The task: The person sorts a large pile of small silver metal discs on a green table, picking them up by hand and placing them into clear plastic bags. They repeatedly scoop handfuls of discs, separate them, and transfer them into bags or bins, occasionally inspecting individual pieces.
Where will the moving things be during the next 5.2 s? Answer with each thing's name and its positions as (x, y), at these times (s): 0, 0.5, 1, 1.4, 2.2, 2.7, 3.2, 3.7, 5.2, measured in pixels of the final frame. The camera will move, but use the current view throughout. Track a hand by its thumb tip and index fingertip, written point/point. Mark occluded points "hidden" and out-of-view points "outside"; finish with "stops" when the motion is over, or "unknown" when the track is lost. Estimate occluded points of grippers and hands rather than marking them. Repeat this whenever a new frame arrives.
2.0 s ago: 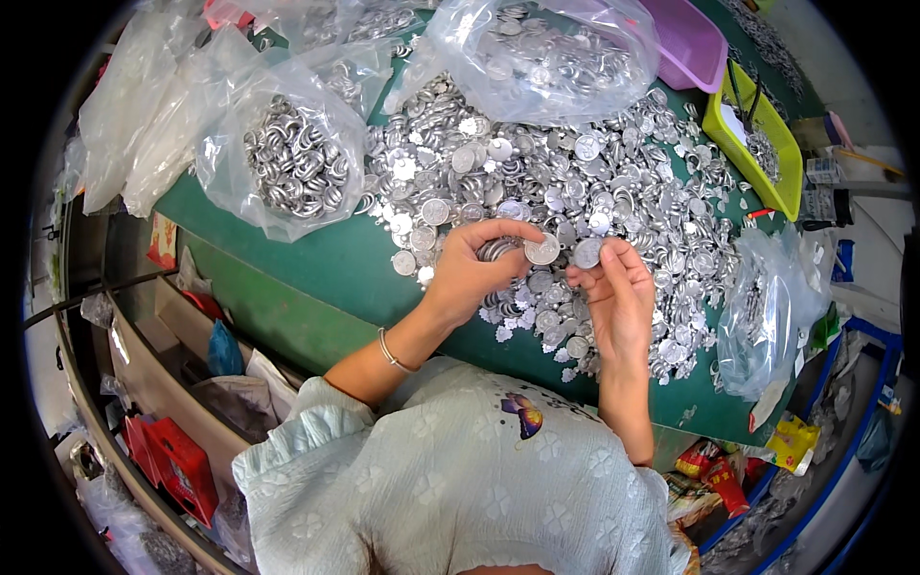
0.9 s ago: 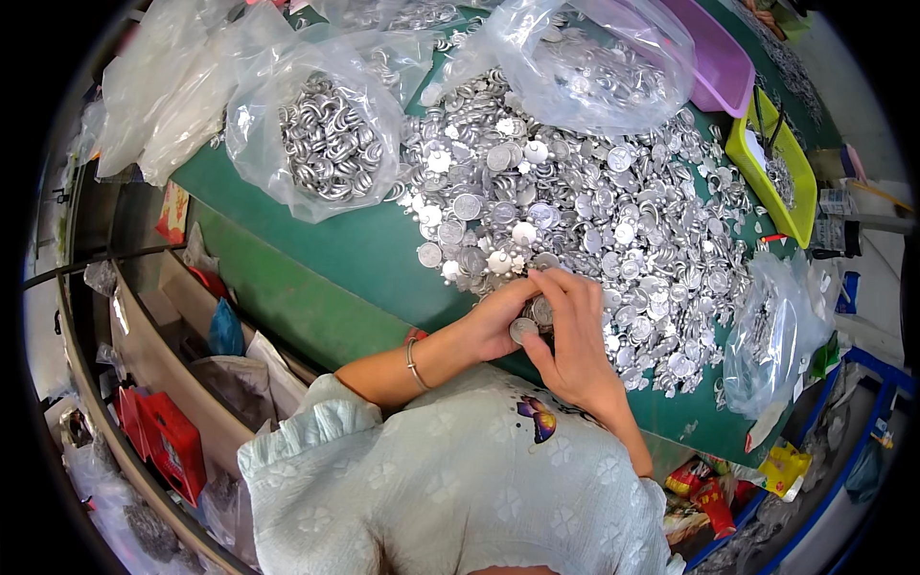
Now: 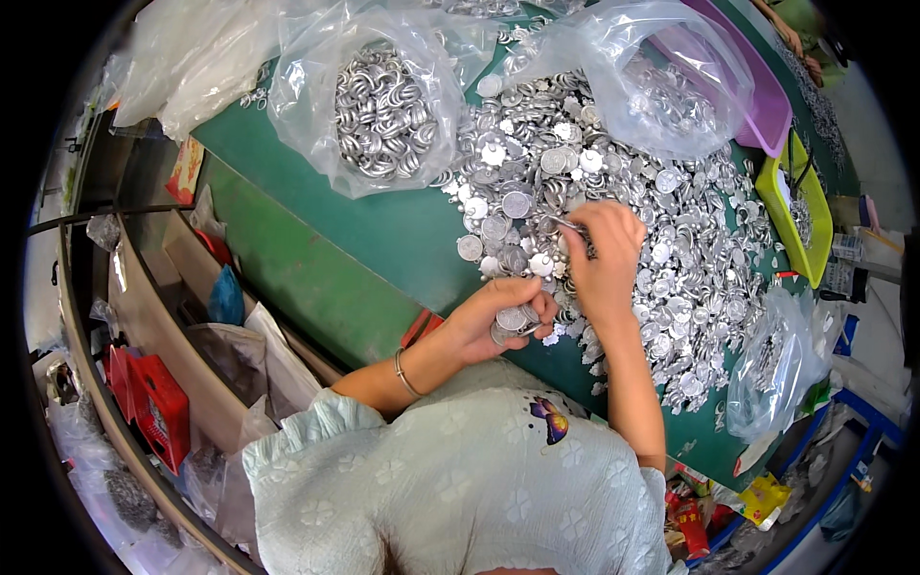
handful of round silver discs: (513, 322) (522, 317) (579, 312) (604, 250) hidden hidden hidden hidden hidden
left hand: (529, 284)/(549, 300) (542, 292)/(565, 289) (592, 275)/(623, 263) (634, 209)/(645, 194) (663, 204)/(682, 183) (567, 277)/(590, 272) (607, 282)/(640, 276) (704, 268)/(722, 245) (595, 391)/(614, 378)
right hand: (569, 232)/(576, 214) (621, 275)/(629, 256) (657, 303)/(634, 272) (642, 316)/(638, 292) (673, 333)/(679, 323) (674, 348)/(684, 340) (714, 310)/(742, 303) (704, 301)/(726, 293) (659, 400)/(665, 377)

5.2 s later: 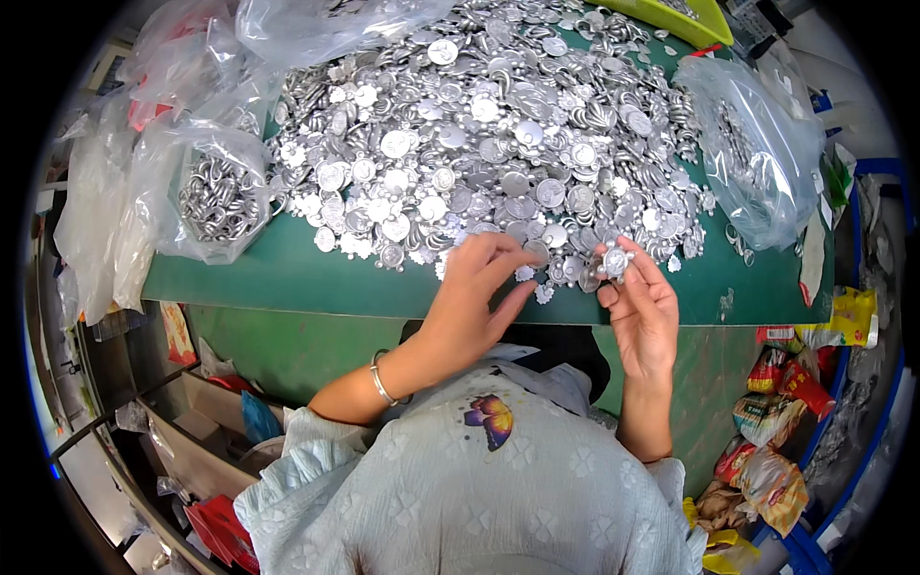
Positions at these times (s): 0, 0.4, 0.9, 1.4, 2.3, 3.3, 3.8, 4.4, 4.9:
handful of small silver charms: (614, 263) (630, 286) (645, 294) (659, 302) (615, 285) (636, 317) (628, 318) hidden hidden
small bunch of silver discs: hidden hidden hidden hidden (519, 236) (445, 301) hidden hidden hidden
left hand: (529, 299)/(538, 269) outside (298, 542)/(319, 556) (531, 256)/(539, 241) (506, 245)/(519, 218) (454, 270)/(471, 268) (536, 296)/(545, 291) (567, 266)/(582, 239) (605, 270)/(620, 245)
right hand: (631, 265)/(622, 236) (636, 292)/(640, 259) (597, 253)/(615, 238) (671, 274)/(661, 271) (618, 312)/(607, 236) (612, 294)/(600, 282) (606, 291)/(603, 295) (651, 265)/(669, 254) (639, 265)/(664, 251)

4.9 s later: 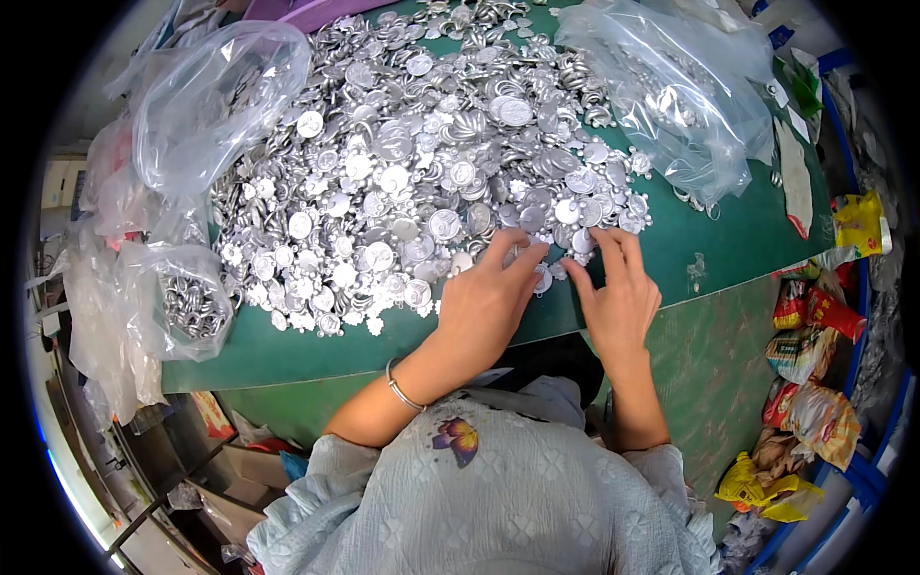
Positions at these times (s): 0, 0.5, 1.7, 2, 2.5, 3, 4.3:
handful of small silver charms: hidden hidden hidden (668, 243) (653, 215) (661, 217) (670, 252)
left hand: (531, 280)/(538, 250) (556, 232)/(566, 203) (556, 268)/(552, 243) (538, 228)/(552, 247) (586, 223)/(591, 188) (577, 222)/(582, 190) (548, 226)/(559, 199)
right hand: (575, 260)/(598, 238) (580, 263)/(591, 239) (586, 267)/(597, 240) (690, 217)/(672, 220) (630, 214)/(649, 200) (636, 204)/(637, 207) (687, 215)/(676, 222)

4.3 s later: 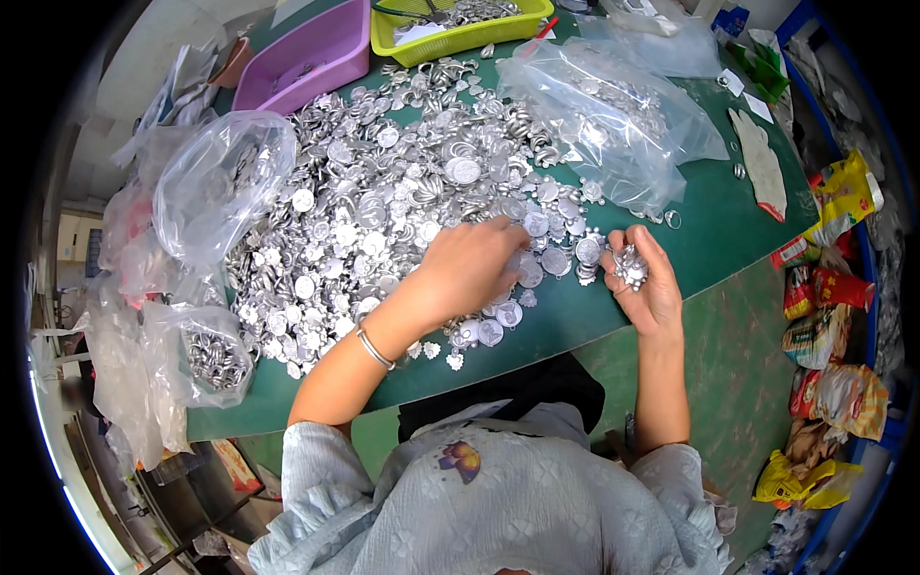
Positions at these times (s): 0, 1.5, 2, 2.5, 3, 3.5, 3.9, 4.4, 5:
handful of small silver charms: (630, 267) (583, 243) (559, 242) (550, 229) (541, 216) (533, 204) (536, 228) (474, 298) (467, 317)
left hand: (512, 265)/(518, 239) (480, 249)/(495, 219) (474, 292)/(503, 256) (454, 241)/(469, 207) (465, 246)/(477, 218) (465, 281)/(472, 261) (415, 326)/(410, 304) (421, 324)/(435, 313) (401, 319)/(424, 304)
right hand: (640, 230)/(631, 238) (565, 230)/(557, 212) (535, 237)/(531, 211) (515, 229)/(510, 202) (495, 214)/(496, 191) (502, 204)/(502, 195) (510, 232)/(507, 227) (449, 305)/(443, 293) (448, 293)/(446, 302)

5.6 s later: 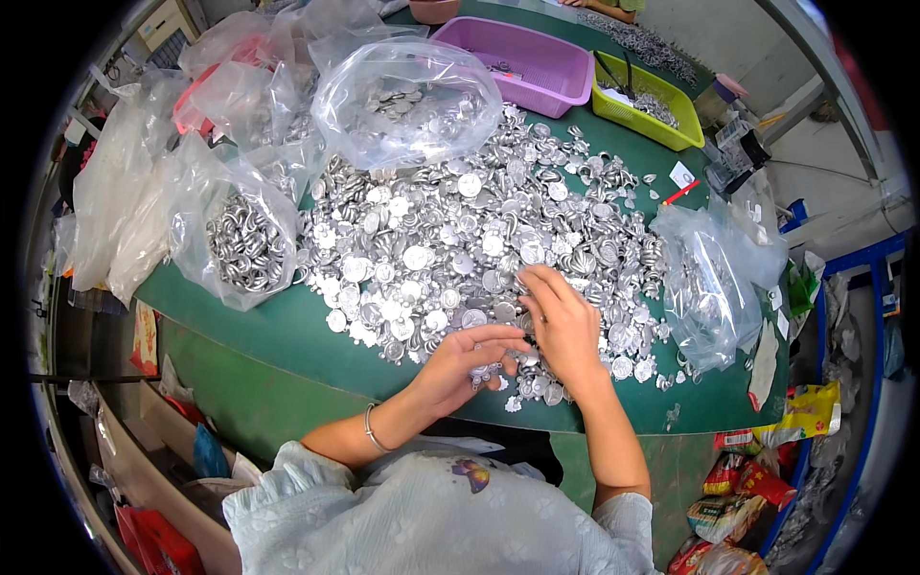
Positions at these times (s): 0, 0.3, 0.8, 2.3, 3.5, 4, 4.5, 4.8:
handful of small silver charms: hidden hidden hidden (649, 358) (709, 225) hidden hidden hidden
small bunch of silver discs: (484, 374) (481, 375) (480, 375) (491, 364) (434, 296) (445, 309) hidden hidden
left hand: (502, 349)/(519, 335) (501, 353)/(516, 337) (501, 354)/(512, 339) (522, 351)/(534, 342) (451, 298)/(466, 291) (474, 307)/(488, 297) (510, 278)/(518, 257) (527, 265)/(529, 245)
right hand: (524, 300)/(527, 276) (526, 305)/(534, 285) (529, 305)/(531, 279) (658, 328)/(643, 311) (699, 204)/(704, 214) (698, 216)/(698, 217) (587, 296)/(585, 282) (578, 284)/(575, 258)

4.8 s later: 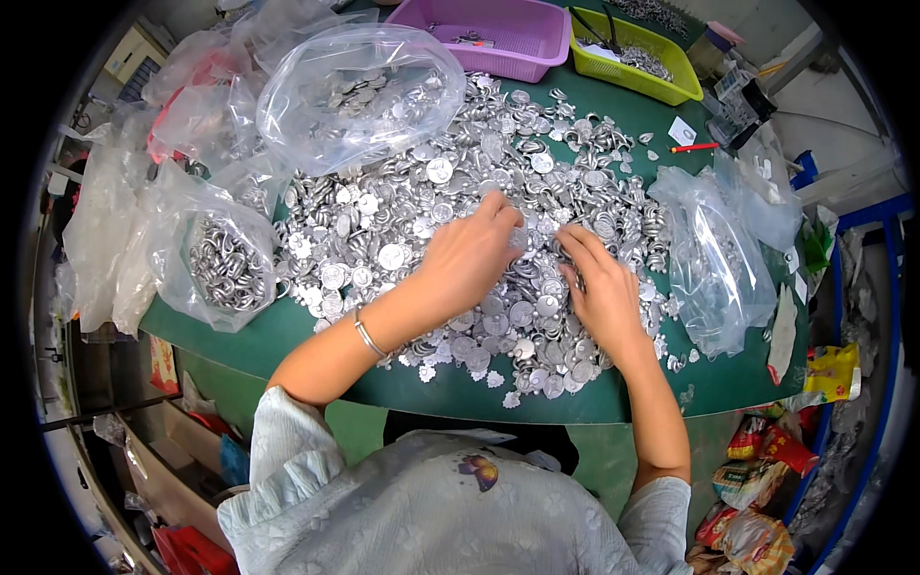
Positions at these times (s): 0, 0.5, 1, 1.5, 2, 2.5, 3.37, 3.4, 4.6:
small bunch of silver discs: hidden hidden hidden hidden hidden (470, 291) (456, 308) (454, 308) hidden
handful of small silver pieces: hidden (617, 318) (595, 269) (596, 321) (610, 288) (591, 288) (554, 288) (564, 287) hidden
left hand: (513, 251)/(512, 229) (480, 241)/(485, 223) (499, 242)/(516, 228) (480, 286)/(494, 273) (503, 237)/(506, 233) (478, 282)/(495, 274) (467, 275)/(487, 282) (465, 274)/(483, 286) (450, 273)/(446, 250)
right hand: (572, 266)/(565, 238) (592, 308)/(589, 300) (578, 257)/(587, 256) (573, 319)/(572, 307) (580, 284)/(576, 277) (555, 262)/(520, 240) (551, 256)/(539, 245) (557, 253)/(543, 238) (488, 249)/(480, 220)

